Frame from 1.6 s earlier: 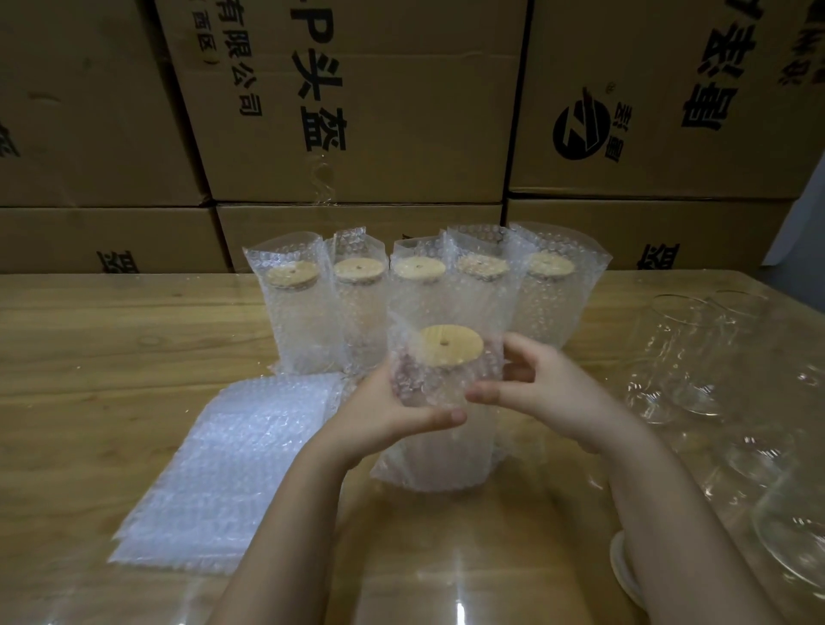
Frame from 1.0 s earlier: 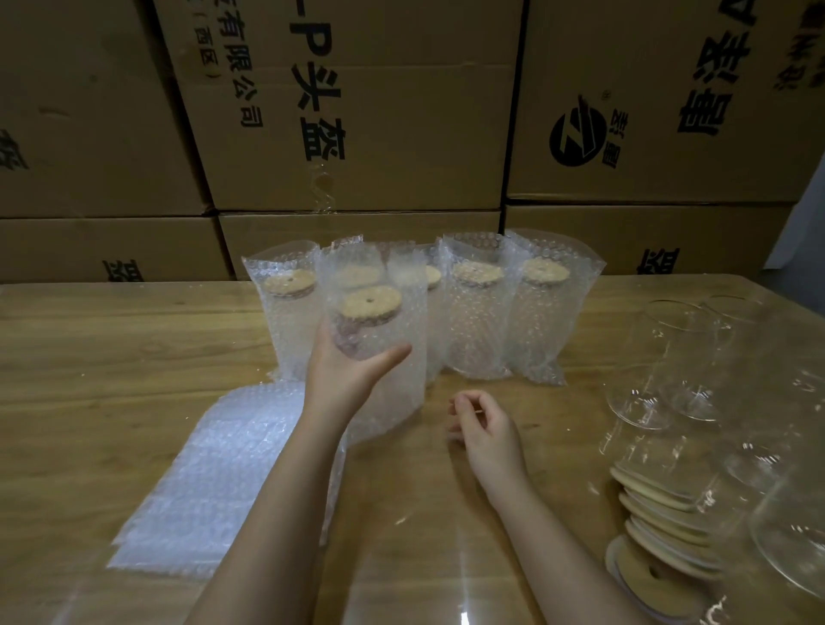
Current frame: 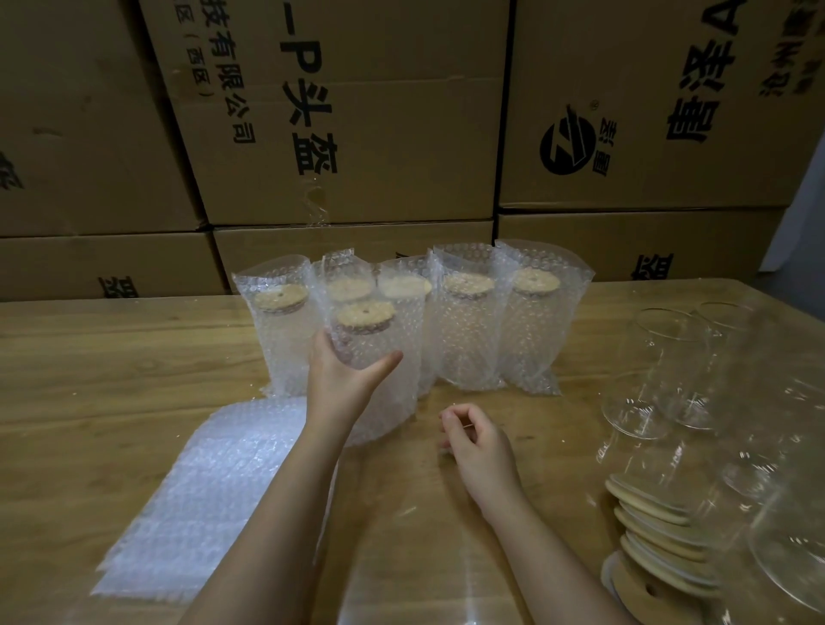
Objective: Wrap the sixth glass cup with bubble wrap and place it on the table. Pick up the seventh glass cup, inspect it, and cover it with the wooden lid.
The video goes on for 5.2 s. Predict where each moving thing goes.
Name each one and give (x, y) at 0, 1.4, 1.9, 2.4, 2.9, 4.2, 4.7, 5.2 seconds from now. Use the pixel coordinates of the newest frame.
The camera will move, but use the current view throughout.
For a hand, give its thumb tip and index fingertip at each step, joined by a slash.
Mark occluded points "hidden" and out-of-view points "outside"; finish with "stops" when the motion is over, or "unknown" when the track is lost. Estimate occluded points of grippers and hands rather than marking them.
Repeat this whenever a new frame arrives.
clear glass cup: (652, 374) (652, 374) (650, 390) (593, 382) (437, 426) (430, 444) (428, 445) (421, 442)
left hand: (400, 350)/(338, 320) (425, 474)/(440, 481) (401, 450)/(412, 450) (398, 444)/(410, 444) (377, 413)/(392, 409) (381, 425)/(377, 404) (357, 420)/(379, 414) (344, 419)/(368, 413)
right hand: (443, 414)/(438, 420) (439, 441)/(432, 451) (615, 323)/(609, 318) (595, 340)/(577, 347) (496, 419)/(498, 404) (500, 422)/(492, 388) (483, 439)/(487, 396) (494, 427)/(456, 432)

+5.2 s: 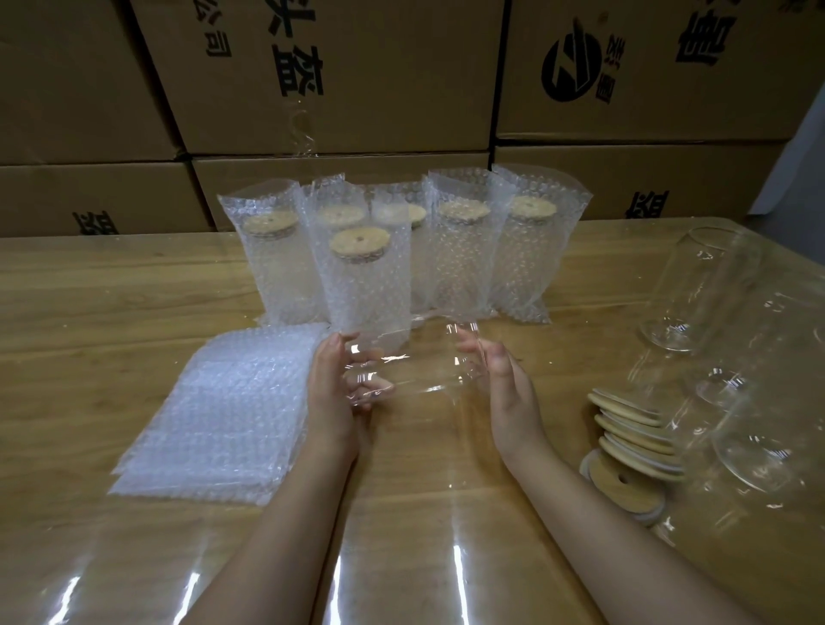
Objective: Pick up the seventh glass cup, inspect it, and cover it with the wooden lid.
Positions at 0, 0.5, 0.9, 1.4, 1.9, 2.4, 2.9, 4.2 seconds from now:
clear glass cup: (416, 361) (424, 360) (422, 361) (419, 355) (423, 349) (421, 371) (437, 364) (445, 368)
left hand: (342, 335)/(365, 333) (362, 333)/(363, 317) (354, 333)/(369, 329) (350, 343)/(346, 320) (390, 357)/(366, 317) (367, 350)/(371, 326) (380, 341)/(384, 319) (389, 339)/(411, 329)
right hand: (488, 341)/(450, 349) (506, 335)/(473, 369) (497, 333)/(467, 314) (498, 333)/(460, 329) (478, 351)/(497, 310) (499, 339)/(476, 317) (504, 342)/(486, 335) (510, 350)/(500, 323)

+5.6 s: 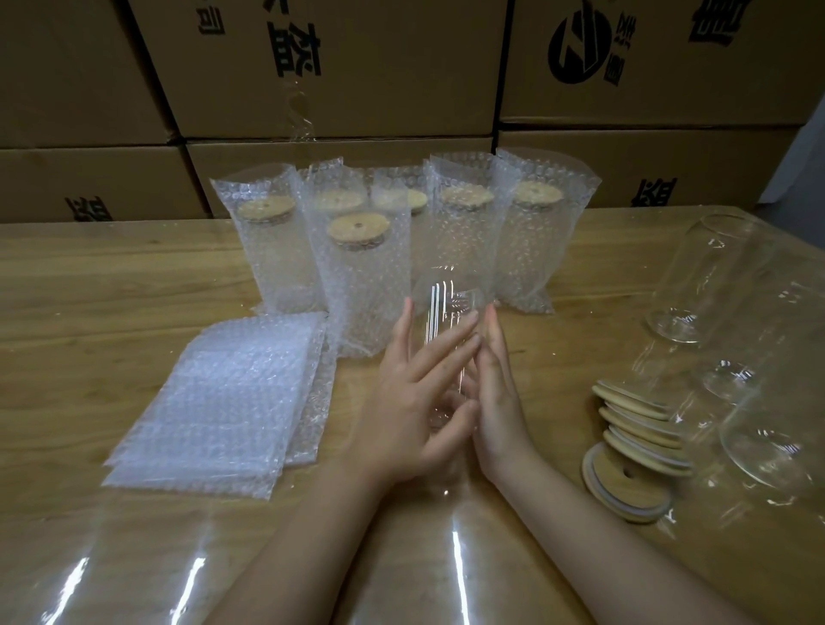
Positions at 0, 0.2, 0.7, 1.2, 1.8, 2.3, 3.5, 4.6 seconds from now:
clear glass cup: (450, 345) (446, 342) (409, 362) (422, 372) (450, 365) (461, 352) (452, 377) (444, 345)
left hand: (475, 385)/(479, 330) (473, 370)/(477, 322) (374, 316)/(400, 301) (407, 325)/(421, 313) (460, 363)/(433, 292) (484, 384)/(493, 345) (488, 390)/(432, 308) (485, 379)/(405, 289)
right hand: (467, 333)/(484, 294) (441, 356)/(464, 303) (401, 402)/(376, 362) (433, 360)/(442, 302) (473, 326)/(436, 326) (491, 325)/(473, 298) (502, 318)/(476, 293) (479, 346)/(449, 345)

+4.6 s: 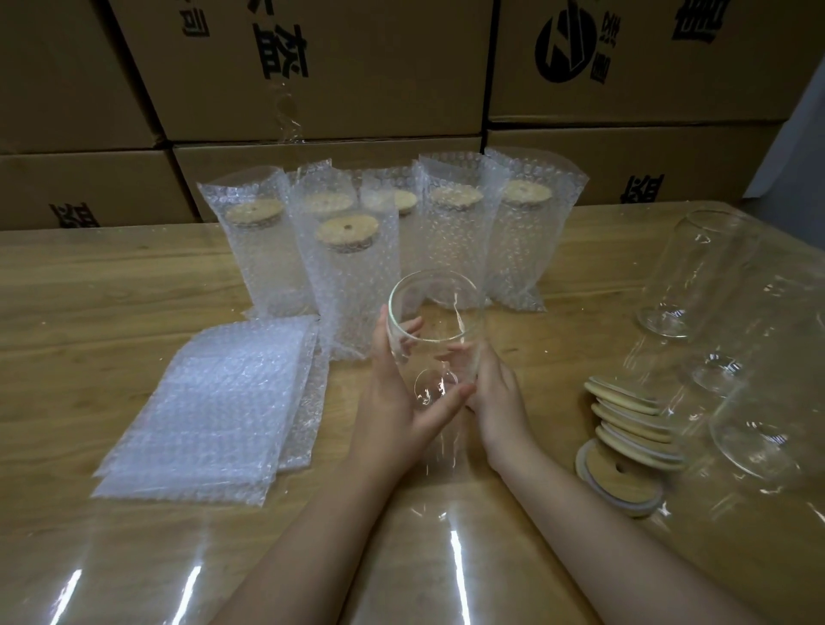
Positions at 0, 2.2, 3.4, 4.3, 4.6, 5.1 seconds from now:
round wooden lid: (623, 393) (446, 226) (439, 284) stops
left hand: (477, 378)/(396, 290) (431, 224)/(415, 249) (429, 283)/(441, 261) (462, 310)/(417, 253) (384, 314)/(440, 319) (394, 353)/(425, 353)
right hand: (471, 345)/(441, 346) (402, 380)/(447, 305) (407, 383)/(447, 314) stops

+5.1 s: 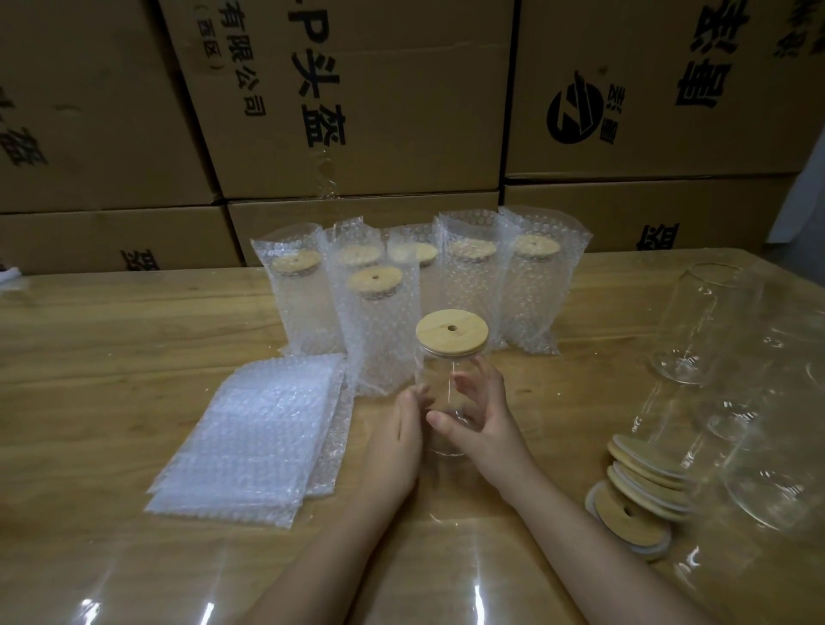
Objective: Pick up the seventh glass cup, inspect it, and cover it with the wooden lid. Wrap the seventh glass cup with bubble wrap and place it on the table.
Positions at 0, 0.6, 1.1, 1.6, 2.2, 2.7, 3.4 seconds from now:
bubble wrap bag: (251, 436) (241, 436) (236, 435) (257, 427) (337, 322) (392, 346) (365, 351)
left hand: (414, 391)/(442, 392) (321, 406)/(297, 401) (323, 420)/(299, 414) (297, 374)/(277, 380) (298, 249)/(306, 248) (336, 289)/(318, 245) (445, 344)/(424, 326)
right hand: (427, 420)/(462, 357) (424, 424)/(465, 353) (463, 396)/(472, 355) (492, 349)/(481, 334) (436, 302)/(418, 255) (447, 316)/(450, 327) (401, 305)/(420, 326)

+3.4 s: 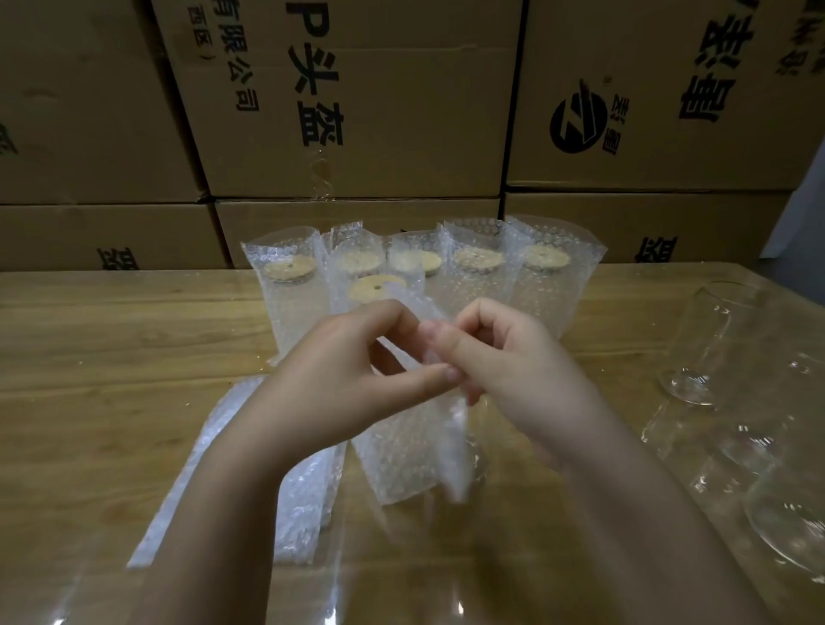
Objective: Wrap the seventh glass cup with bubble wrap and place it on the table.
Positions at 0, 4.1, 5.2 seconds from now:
round wooden lid: hidden (477, 360) (717, 188)
bubble wrap bag: (410, 410) (373, 385) (410, 419)
left hand: (473, 375)/(442, 349) (364, 262)/(351, 259) (382, 305)/(384, 292)
right hand: (417, 324)/(437, 349) (430, 382)/(454, 347) (641, 196)/(692, 182)

